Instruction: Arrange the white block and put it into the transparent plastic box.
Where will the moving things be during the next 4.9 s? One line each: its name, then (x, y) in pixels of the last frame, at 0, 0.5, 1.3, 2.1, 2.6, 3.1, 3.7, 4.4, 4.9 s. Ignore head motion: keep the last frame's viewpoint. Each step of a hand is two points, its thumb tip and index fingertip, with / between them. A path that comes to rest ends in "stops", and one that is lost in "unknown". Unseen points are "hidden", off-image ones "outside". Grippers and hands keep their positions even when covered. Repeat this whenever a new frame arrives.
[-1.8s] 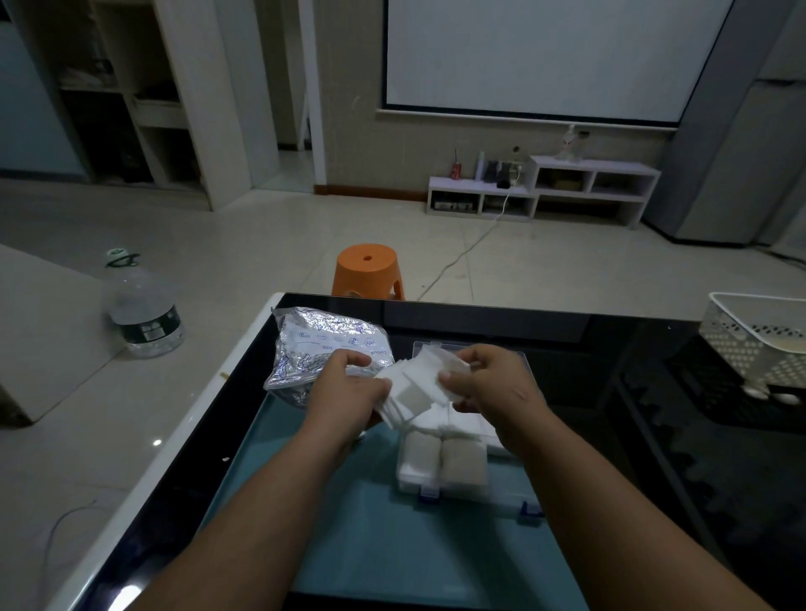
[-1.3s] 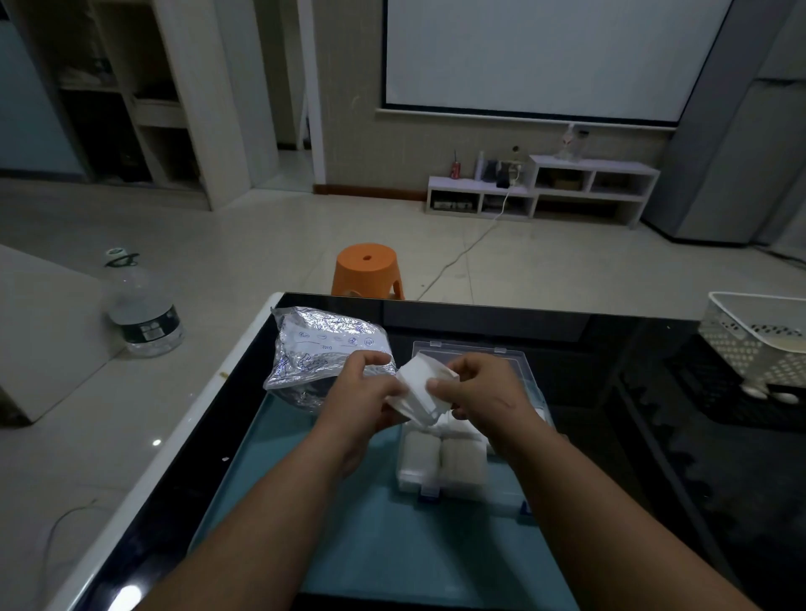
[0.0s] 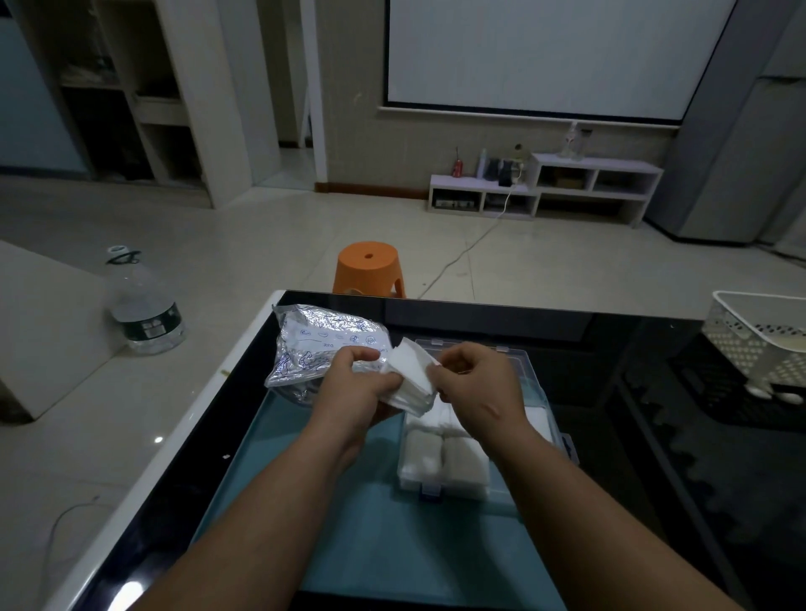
stack of white cotton pads: (409, 377) (411, 384) (409, 386) (414, 385) (417, 384) (411, 364) (391, 371) (389, 378) (388, 378)
left hand: (397, 378)/(384, 355) (401, 377)/(384, 349) (398, 379)/(381, 354) (408, 383)/(391, 354) (413, 370)/(398, 354) (381, 333)/(402, 344) (392, 367)/(395, 355) (411, 363)/(411, 353) (404, 366)/(406, 361)
right hand: (431, 364)/(430, 365) (431, 359)/(431, 365) (475, 327)/(475, 321) (425, 368)/(436, 361) (422, 383)/(436, 357) (421, 377)/(435, 357) (411, 357)/(422, 357) (405, 370)/(408, 375) (421, 379)/(393, 366)

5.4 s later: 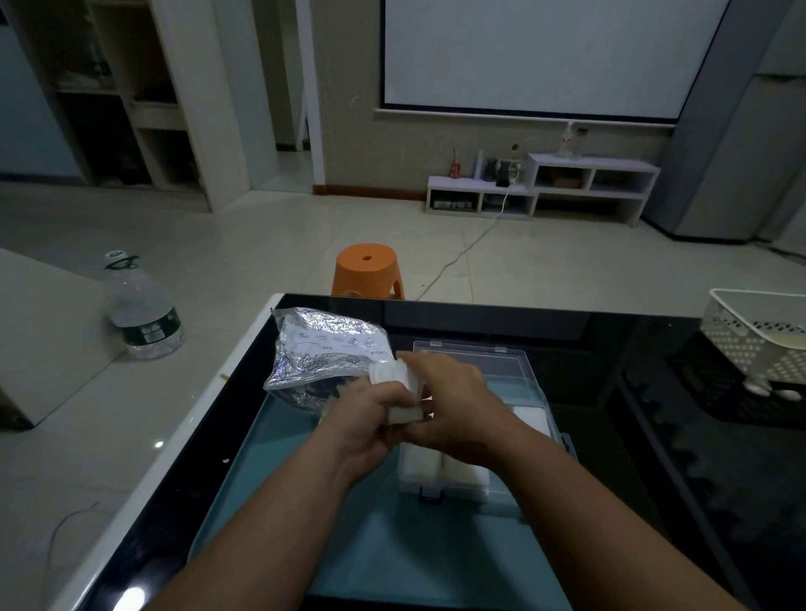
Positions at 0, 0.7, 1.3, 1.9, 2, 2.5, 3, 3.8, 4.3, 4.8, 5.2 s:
stack of white cotton pads: (397, 388) (398, 392) (438, 393) (501, 431) (504, 433) (509, 452) (507, 461) stops
left hand: (415, 401)/(424, 375) (419, 409)/(431, 384) (435, 389)/(443, 391) (488, 431)/(475, 426) (491, 430)/(482, 429) (493, 440)/(483, 438) (493, 448)/(487, 444) (497, 459)/(494, 440) (487, 449)/(491, 437) (392, 396)/(395, 397) (314, 363)/(317, 362)
right hand: (388, 422)/(394, 345) (380, 435)/(388, 325) (445, 389)/(459, 375) (510, 436)/(515, 430) (516, 437)/(519, 431) (513, 454)/(521, 454) (511, 464)/(513, 465) (511, 476)/(511, 461) (524, 462)/(513, 449) (475, 410)/(462, 409) (407, 399)/(392, 383)

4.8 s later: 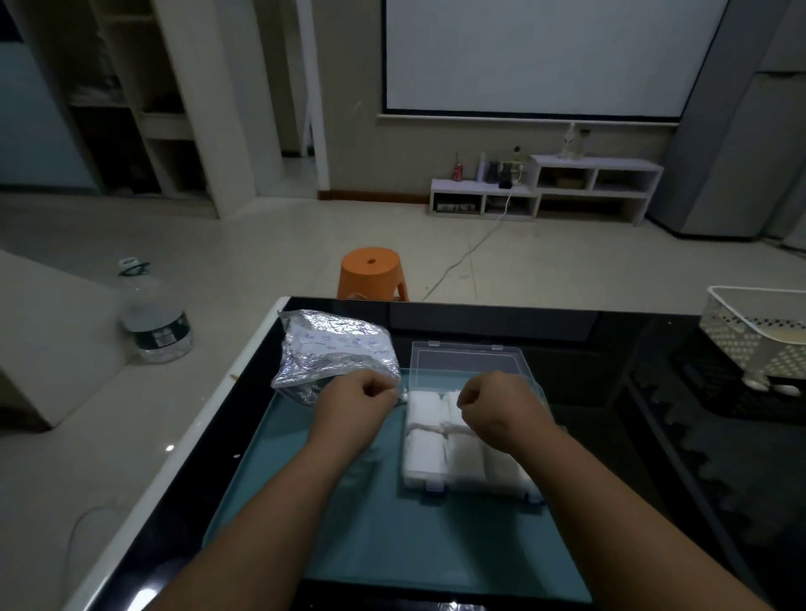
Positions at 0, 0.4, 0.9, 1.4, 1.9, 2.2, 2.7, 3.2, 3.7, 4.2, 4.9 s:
silver foil bag: (335, 353) (336, 351) (331, 354) (325, 338) (338, 347) (332, 341) (339, 340) (337, 363) (335, 355) stops
stack of white cotton pads: hidden hidden hidden hidden hidden (363, 431) (363, 431) (363, 431) (367, 433) (368, 389) (396, 400)
stack of white cotton pads: hidden hidden hidden hidden hidden (353, 453) (365, 509) stops
left hand: (392, 392)/(396, 393) (318, 362)/(322, 361) (288, 384)/(291, 376) (281, 372)/(290, 359) (295, 367)/(292, 371) (291, 366)/(293, 370) (289, 375)/(271, 356) (292, 377)/(289, 368) (375, 410)/(343, 421) (371, 390)/(368, 390) (394, 407)/(396, 398)
right hand: (473, 405)/(460, 405) (408, 396)/(394, 381) (373, 411)/(359, 387) (388, 363)/(400, 348) (368, 386)/(376, 384) (381, 375)/(391, 369) (401, 370)/(408, 362) (397, 388)/(392, 376) (403, 403)/(383, 399) (398, 365)/(401, 372) (405, 385)/(420, 385)

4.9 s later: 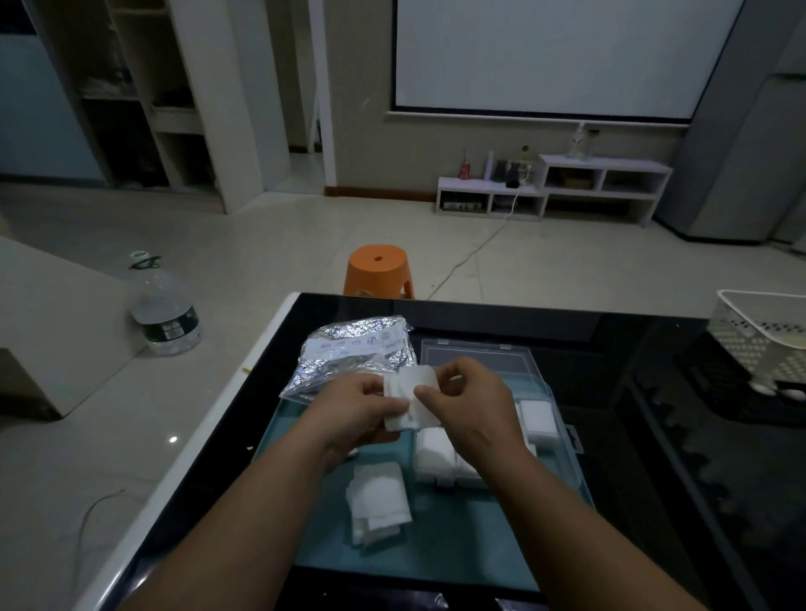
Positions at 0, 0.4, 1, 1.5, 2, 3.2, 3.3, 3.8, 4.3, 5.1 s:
stack of white cotton pads: (411, 397) (425, 386) (425, 378) (421, 388) (437, 385) (439, 382) (439, 377) (430, 375) (430, 384) (430, 377)
small stack of white cotton pads: (337, 436) (337, 436) (337, 436) (337, 436) (337, 436) (386, 390) (393, 386) hidden hidden hidden
left hand: (408, 404)/(410, 394) (416, 394)/(417, 383) (403, 394)/(407, 385) (419, 380)/(421, 380) (383, 379)/(379, 371) (393, 398)/(367, 384) (395, 394)/(376, 382) (404, 399)/(395, 376) (392, 401)/(397, 376) (384, 374)/(391, 364)
right hand: (420, 382)/(434, 383) (439, 367)/(444, 368) (451, 362)/(454, 356) (433, 376)/(439, 366) (439, 380)/(451, 355) (447, 389)/(436, 373) (445, 382)/(435, 367) (428, 383)/(426, 374) (432, 387)/(442, 373) (430, 377)/(433, 365)

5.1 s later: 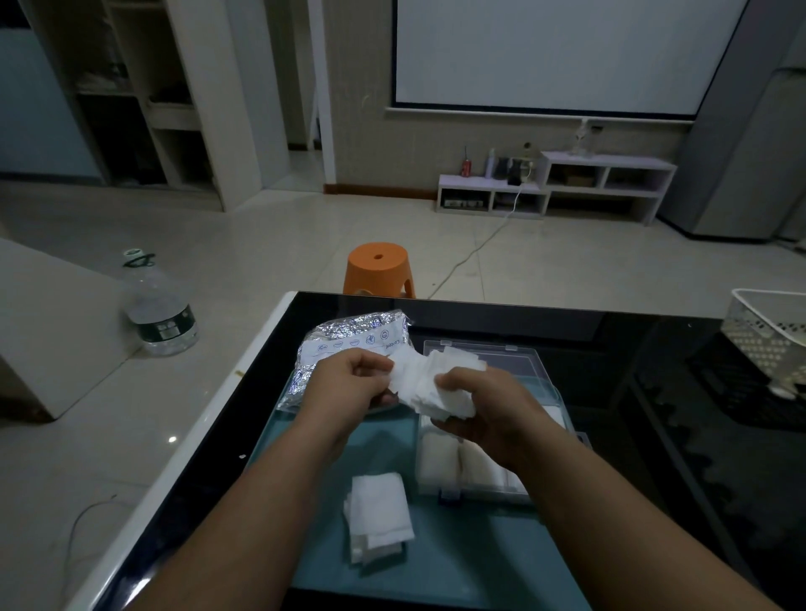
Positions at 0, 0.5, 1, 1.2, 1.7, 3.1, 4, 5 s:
stack of white cotton pads: (435, 382) (436, 380) (434, 381) (436, 379) (431, 381) (421, 381) (419, 370) (421, 377)
left hand: (385, 378)/(392, 368) (402, 403)/(414, 384) (398, 389)/(403, 386) (399, 391)/(404, 384) (418, 392)/(421, 383) (417, 390)/(409, 377) (411, 397)/(403, 372) (410, 389)/(417, 371)
right hand: (434, 382)/(437, 369) (434, 381)/(439, 368) (434, 384)/(443, 366) (436, 381)/(438, 364) (437, 377)/(438, 361) (432, 386)/(442, 381) (445, 365)/(453, 368) (437, 368)/(443, 364)

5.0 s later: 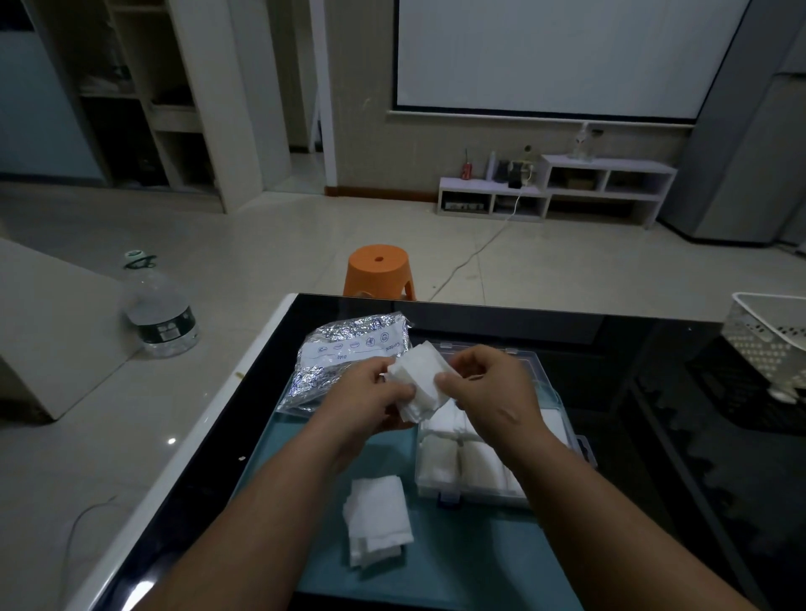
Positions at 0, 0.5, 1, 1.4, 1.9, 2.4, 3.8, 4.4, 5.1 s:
stack of white cotton pads: (421, 379) (422, 376) (400, 368) (388, 370) (384, 378) (395, 388) (398, 393) (402, 398) (395, 391)
left hand: (410, 391)/(417, 374) (413, 377)/(414, 370) (381, 333)/(418, 349) (405, 375)/(416, 354) (409, 376)/(419, 359) (420, 388)/(414, 359) (422, 402)/(426, 350) (431, 412)/(435, 355) (410, 398)/(416, 369)
right hand: (437, 371)/(443, 367) (429, 380)/(439, 363) (406, 374)/(426, 371) (410, 370)/(431, 379) (411, 383)/(405, 390) (395, 422)/(406, 334) (383, 437)/(397, 378) (396, 432)/(399, 374) (396, 419)/(400, 346)

